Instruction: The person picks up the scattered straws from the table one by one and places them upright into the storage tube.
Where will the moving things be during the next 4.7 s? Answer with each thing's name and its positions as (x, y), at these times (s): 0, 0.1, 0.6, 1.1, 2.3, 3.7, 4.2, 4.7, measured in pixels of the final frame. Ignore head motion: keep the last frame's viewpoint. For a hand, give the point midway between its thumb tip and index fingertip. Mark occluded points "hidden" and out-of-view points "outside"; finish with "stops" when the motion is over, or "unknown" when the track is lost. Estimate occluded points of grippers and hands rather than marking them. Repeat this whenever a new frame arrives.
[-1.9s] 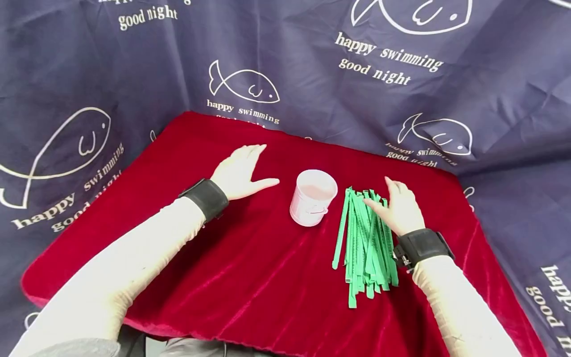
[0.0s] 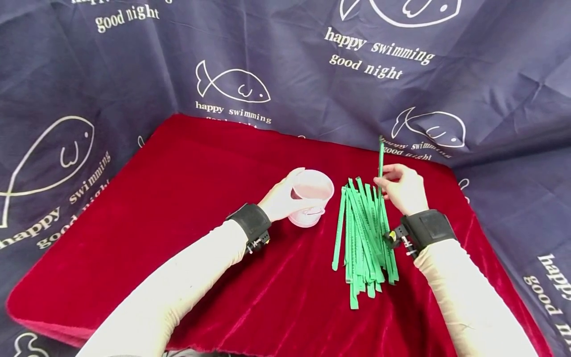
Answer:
green paper-wrapped straw: (380, 185) (379, 176) (380, 147) (366, 156) (336, 177) (330, 163) stops
green paper-wrapped straw: hidden hidden hidden hidden hidden (371, 226) (367, 219) (365, 188)
left hand: (306, 186) (306, 186) (307, 186) (307, 187) (308, 185) (311, 180) (319, 183) (327, 186)
right hand: (377, 174) (377, 167) (385, 144) (372, 153) (335, 177) (370, 217) (372, 216) (361, 196)

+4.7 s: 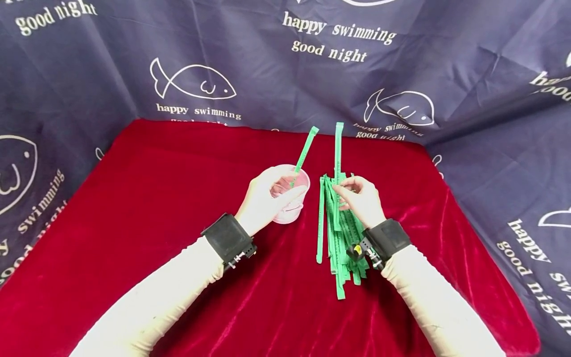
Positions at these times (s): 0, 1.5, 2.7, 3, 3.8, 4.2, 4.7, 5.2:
green paper-wrapped straw: (338, 178) (259, 152) (263, 172) (264, 173) (259, 170) stops
green paper-wrapped straw: hidden hidden hidden hidden hidden (341, 217) (331, 202) (302, 197)
left hand: (297, 182) (256, 141) (263, 162) (265, 166) (261, 171) (262, 177) (273, 180) (289, 181)
right hand: (334, 187) (318, 191) (337, 205) (335, 206) (335, 206) (335, 202) (326, 190) (297, 195)

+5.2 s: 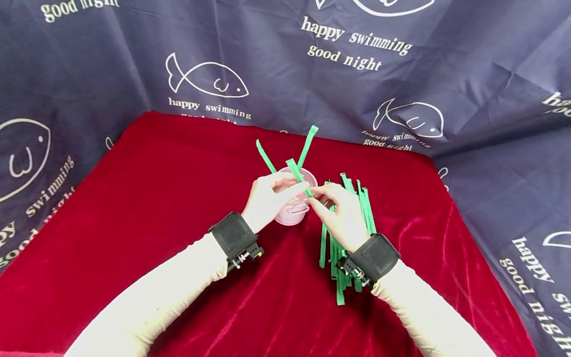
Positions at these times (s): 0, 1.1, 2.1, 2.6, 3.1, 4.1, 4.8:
green paper-wrapped straw: (313, 199) (277, 160) (275, 171) stops
green paper-wrapped straw: hidden hidden hidden hidden (361, 226) (312, 187) (295, 174)
left hand: (300, 182) (256, 144) (263, 155) (267, 165) (274, 177) (292, 172) (275, 157)
right hand: (308, 197) (329, 194) (357, 211) (355, 214) (355, 215) (317, 204) (328, 202)

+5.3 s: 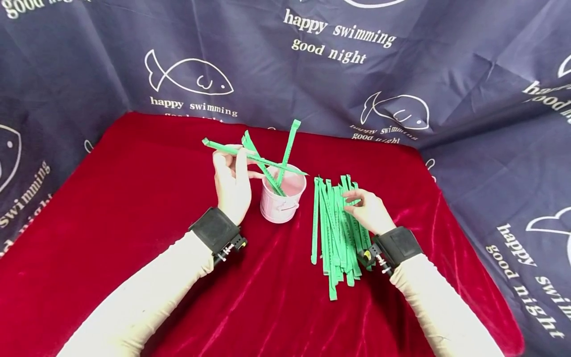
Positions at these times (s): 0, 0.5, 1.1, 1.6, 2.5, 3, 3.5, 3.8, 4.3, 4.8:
green paper-wrapped straw: (255, 158) (254, 165) (264, 170) (257, 175) (256, 170) stops
green paper-wrapped straw: hidden hidden (358, 223) (353, 208) (327, 176) (292, 191) (282, 181) (261, 169) (247, 164) (258, 170)
left hand: (239, 148) (241, 152) (263, 170) (251, 166) (259, 170) (277, 176) (266, 165) (242, 152) (236, 152) (249, 167)
right hand: (343, 202) (354, 210) (356, 213) (353, 206) (329, 186) (298, 205) (301, 204) (309, 202) (337, 194) (360, 210)

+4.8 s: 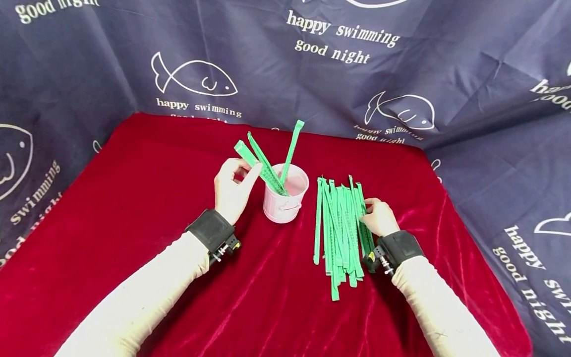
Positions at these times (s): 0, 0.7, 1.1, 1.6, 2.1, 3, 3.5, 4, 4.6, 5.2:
green paper-wrapped straw: (366, 224) (363, 210) (343, 197) (308, 203) (301, 204) (256, 161) (251, 165) (255, 167) (259, 172) (262, 173)
left hand: (252, 167) (259, 179) (273, 181) (288, 184) (287, 186) (234, 147) (239, 155) (249, 161) (254, 169) (257, 172)
right hand: (363, 210) (361, 205) (339, 194) (304, 206) (297, 209) (312, 205) (333, 200) (352, 203) (354, 213) (354, 214)

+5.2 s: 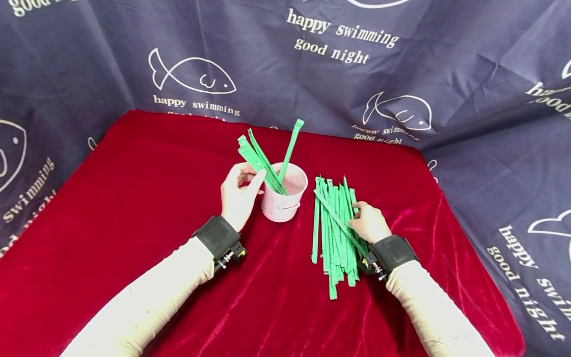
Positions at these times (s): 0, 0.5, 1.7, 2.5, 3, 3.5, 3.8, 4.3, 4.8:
green paper-wrapped straw: (352, 218) (350, 207) (299, 202) (252, 155) (254, 159) (260, 164) stops
green paper-wrapped straw: (340, 223) (337, 224) (337, 224) (337, 224) (337, 224) (337, 224) (339, 223) (340, 220) (322, 203)
left hand: (257, 171) (256, 175) (294, 191) (249, 153) (252, 156) (258, 164) (259, 170) (255, 170) (288, 182)
right hand: (353, 213) (352, 206) (300, 216) (320, 209) (337, 214) (338, 221) (340, 220) (337, 214) (317, 205)

